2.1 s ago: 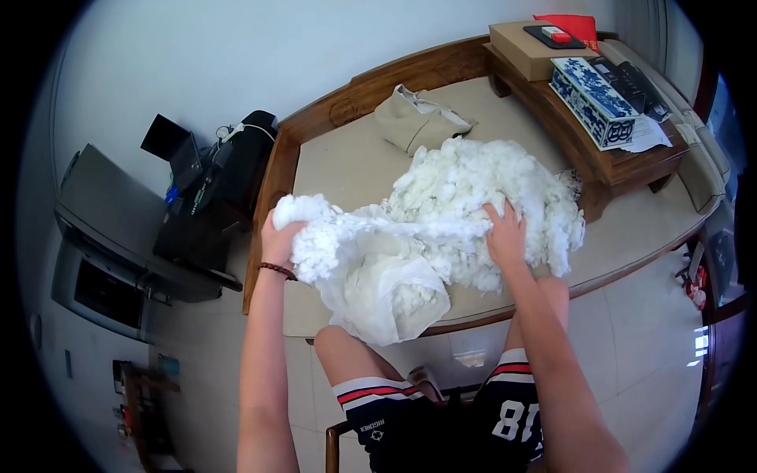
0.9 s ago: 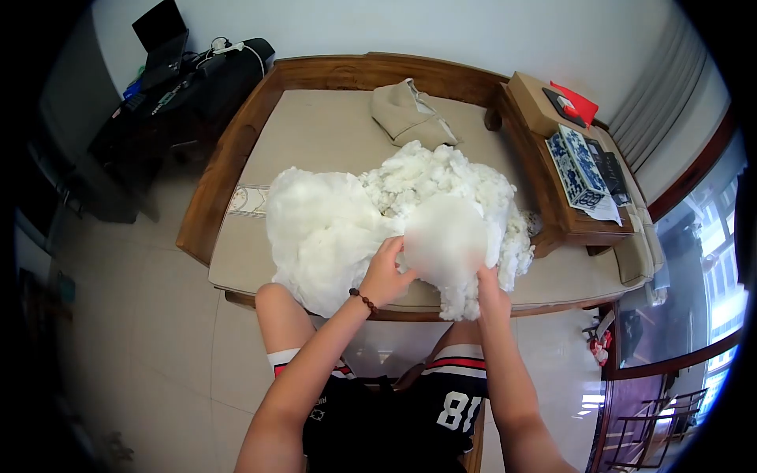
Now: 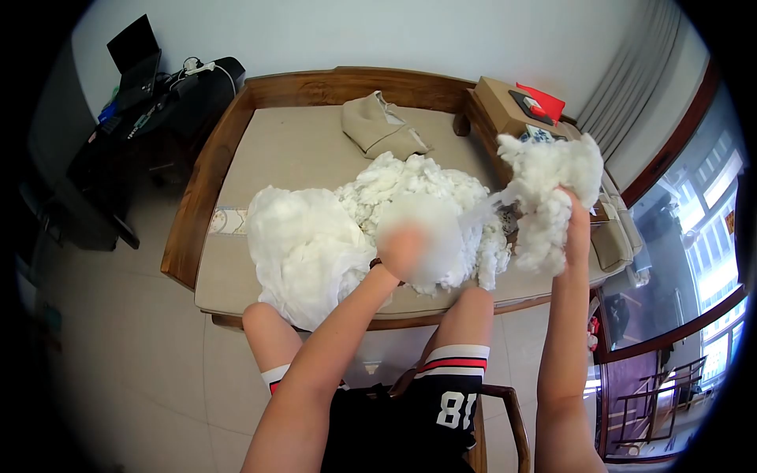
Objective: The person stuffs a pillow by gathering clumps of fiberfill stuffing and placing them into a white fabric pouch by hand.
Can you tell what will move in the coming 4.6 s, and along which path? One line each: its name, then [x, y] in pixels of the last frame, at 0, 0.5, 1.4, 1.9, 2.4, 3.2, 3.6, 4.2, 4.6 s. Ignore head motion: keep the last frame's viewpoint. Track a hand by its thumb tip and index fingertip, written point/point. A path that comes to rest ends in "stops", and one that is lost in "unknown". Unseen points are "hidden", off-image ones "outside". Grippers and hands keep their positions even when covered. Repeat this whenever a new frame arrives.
large fiberfill clump: [549, 192] [496, 209] [498, 233] [525, 226] [441, 245] [401, 274] [361, 305] [341, 292] [343, 293]
left hand: [423, 238]/[421, 236] [454, 239]/[451, 216] [424, 236]/[416, 237] [408, 224]/[399, 206] [438, 243]/[427, 231] [345, 288]/[327, 266] [337, 274]/[331, 271] [323, 280]/[321, 273] [321, 278]/[319, 272]
right hand: [559, 188]/[553, 172] [495, 204]/[492, 186] [508, 226]/[499, 220] [531, 230]/[520, 223] [462, 229]/[445, 232] [410, 278]/[413, 259] [366, 305]/[363, 291] [338, 274]/[352, 254] [343, 308]/[359, 275]

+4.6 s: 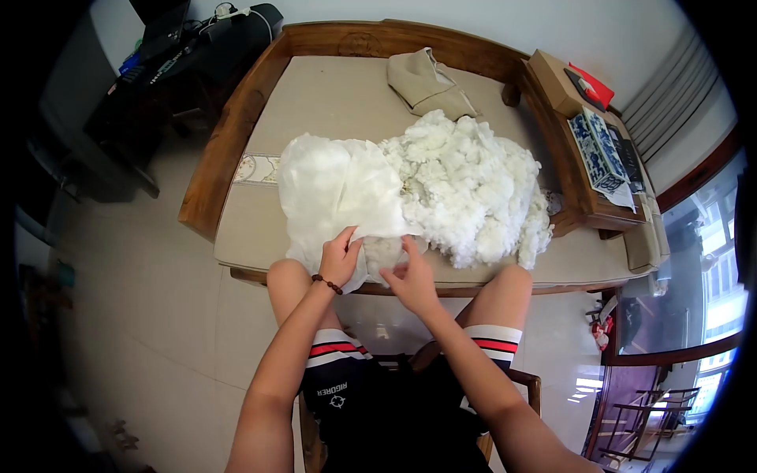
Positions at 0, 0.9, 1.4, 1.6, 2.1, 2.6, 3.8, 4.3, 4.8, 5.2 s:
small fiberfill clump: hidden hidden [446, 227] [472, 211] [364, 225] [392, 234] hidden hidden hidden hidden
left hand: [361, 236]/[358, 230] [362, 210]/[357, 204] [362, 211]/[360, 206] [363, 210]/[362, 206] [359, 213]/[363, 210] [383, 225]/[372, 212] [377, 214]/[387, 208] [351, 224]/[351, 215] [349, 224]/[348, 211] [371, 264]/[361, 247]
right hand: [381, 272]/[403, 237] [412, 260]/[421, 210] [458, 239]/[454, 210] [475, 225]/[476, 209] [381, 244]/[382, 219] [384, 245]/[390, 226] [358, 222]/[357, 210] [382, 203]/[382, 184] [377, 246]/[376, 215] [355, 213]/[349, 198]

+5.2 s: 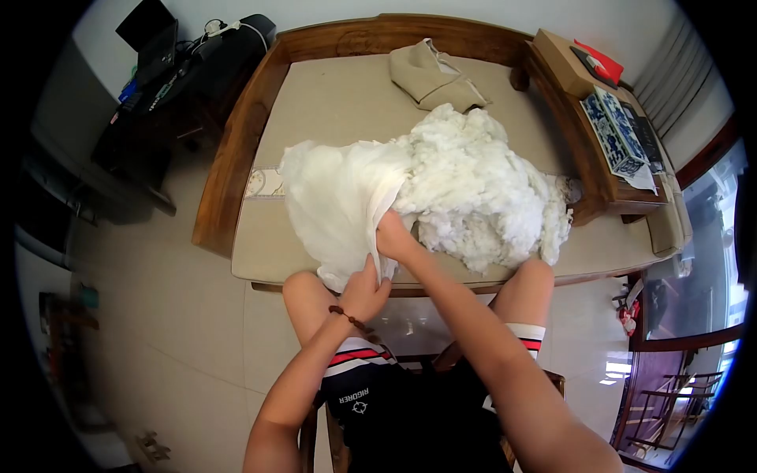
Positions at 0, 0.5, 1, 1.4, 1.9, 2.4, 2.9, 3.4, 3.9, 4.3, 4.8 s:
left hand: [386, 274]/[375, 256] [410, 231]/[426, 173] [373, 224]/[369, 188] [381, 231]/[367, 194] [371, 225]/[352, 193] [368, 227]/[341, 195] [326, 226]/[314, 215] [303, 211]/[295, 202] [320, 204]/[314, 189] [327, 224]/[323, 216] [343, 234]/[338, 225]
right hand: [366, 222]/[358, 207] [439, 199]/[433, 165] [488, 216]/[485, 189] [431, 226]/[427, 172] [481, 214]/[482, 206] [395, 231]/[401, 203] [335, 227]/[328, 211] [354, 218]/[344, 192] [323, 237]/[313, 220] [414, 278]/[412, 269] [397, 269]/[392, 261]

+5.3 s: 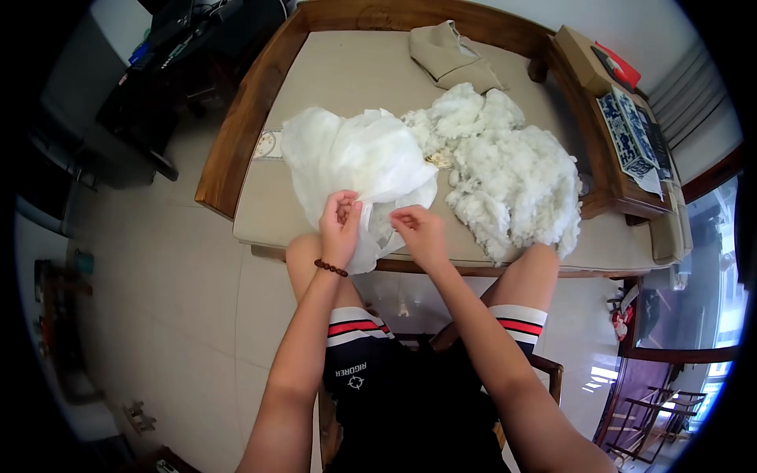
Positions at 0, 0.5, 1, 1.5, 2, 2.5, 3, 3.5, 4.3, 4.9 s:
white fabric pouch: [360, 173] [363, 173] [362, 172] [359, 172] [371, 183] stops
medium fiberfill clump: hidden hidden hidden hidden hidden [471, 234] [467, 244] [470, 259] [459, 286] [453, 298]
left hand: [359, 202]/[355, 194] [362, 205]/[358, 197] [358, 205]/[354, 196] [362, 205]/[357, 196] [478, 265]/[473, 254] [482, 241]/[472, 239] [471, 245]/[471, 243] [474, 269]/[474, 266] [465, 253]/[459, 240] [467, 267]/[466, 264]
right hand: [397, 219]/[398, 215] [409, 224]/[404, 215] [408, 222]/[413, 212] [388, 226]/[390, 208] [502, 254]/[513, 247] [476, 256]/[472, 251] [488, 236]/[498, 225] [480, 240]/[497, 220] [470, 260]/[485, 216] [471, 238]/[470, 243]

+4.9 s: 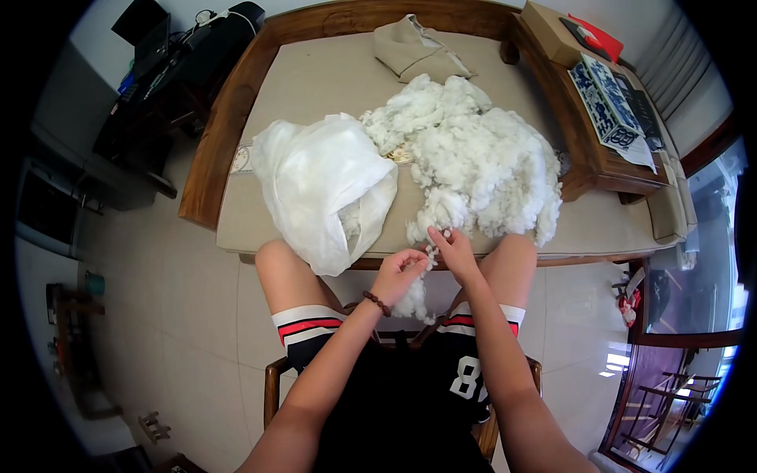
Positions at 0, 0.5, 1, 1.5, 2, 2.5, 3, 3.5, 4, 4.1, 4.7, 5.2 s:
white fabric pouch: [326, 187] [326, 187] [326, 187] [326, 187] [326, 187] [326, 187] [326, 187] [326, 187] [322, 176] [323, 172] [312, 167] [314, 170]
medium fiberfill clump: [414, 293] [417, 296] [427, 252] [417, 266] [421, 234] [420, 217] [425, 206] [437, 213] [377, 228] [360, 241] hidden hidden
left hand: [424, 261]/[425, 258] [432, 270]/[433, 267] [427, 241]/[419, 234] [425, 260]/[423, 247] [421, 249]/[415, 238] [418, 232]/[416, 221] [419, 226]/[422, 209] [416, 218]/[406, 193] [334, 206]/[326, 201] [338, 206]/[332, 204] [316, 203]/[318, 205] [297, 165]/[296, 147]
right hand: [429, 231]/[431, 237] [435, 227]/[436, 229] [434, 232]/[429, 225] [452, 217]/[450, 211] [430, 244]/[432, 223] [431, 239]/[432, 218] [403, 264]/[434, 203] [430, 231]/[443, 206] [376, 244]/[379, 220] [353, 241]/[354, 220] [310, 182]/[317, 163] [318, 196]/[316, 161]

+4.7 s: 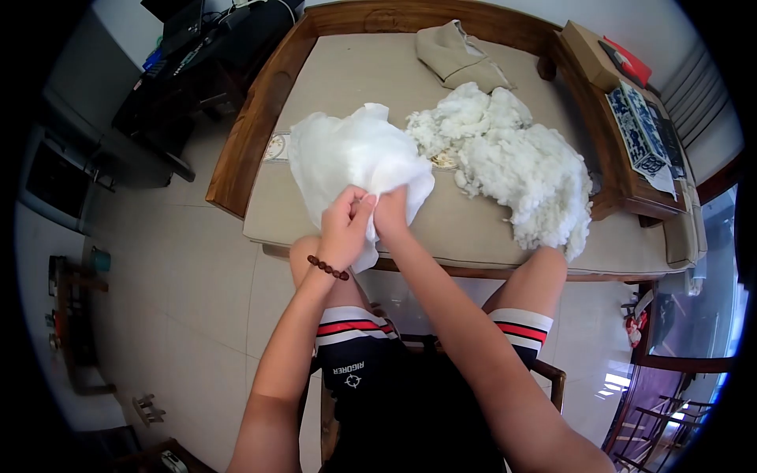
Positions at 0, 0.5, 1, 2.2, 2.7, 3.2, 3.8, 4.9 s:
left hand: [374, 201]/[374, 203] [348, 159]/[348, 141] [349, 143]/[348, 128] [381, 161]/[382, 143] [398, 203]/[395, 183] [483, 221]/[486, 200] [548, 204]/[557, 168] [529, 159]/[537, 141]
right hand: [364, 179]/[371, 160] [371, 193]/[373, 158] [354, 159]/[355, 144] [444, 204]/[449, 193] [498, 218]/[500, 206] [568, 217]/[585, 205] [559, 202]/[578, 190] [610, 172]/[618, 146]

